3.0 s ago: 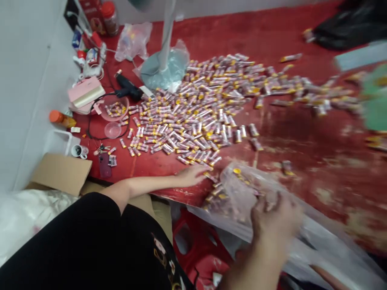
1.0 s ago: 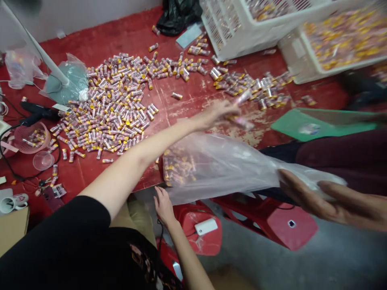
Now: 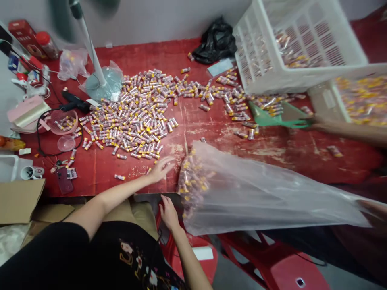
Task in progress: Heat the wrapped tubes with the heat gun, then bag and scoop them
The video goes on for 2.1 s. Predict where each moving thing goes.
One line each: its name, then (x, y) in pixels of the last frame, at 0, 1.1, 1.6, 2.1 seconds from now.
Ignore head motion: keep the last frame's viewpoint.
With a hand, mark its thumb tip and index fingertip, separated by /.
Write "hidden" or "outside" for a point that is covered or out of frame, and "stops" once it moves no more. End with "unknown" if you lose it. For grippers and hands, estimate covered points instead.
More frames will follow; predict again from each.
left hand: (173, 165)/(175, 162) (127, 180)/(113, 174) (134, 162)/(131, 161) (90, 169)/(78, 168)

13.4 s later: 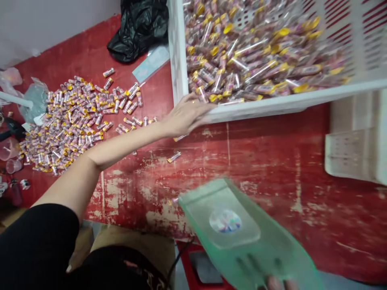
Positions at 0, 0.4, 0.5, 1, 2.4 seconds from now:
green plastic scoop: hidden hidden (198, 201) (166, 174) hidden
left hand: (209, 117)/(216, 108) (139, 141)/(134, 126) (142, 142)/(134, 126) (156, 154)/(157, 136) (100, 196)/(92, 182)

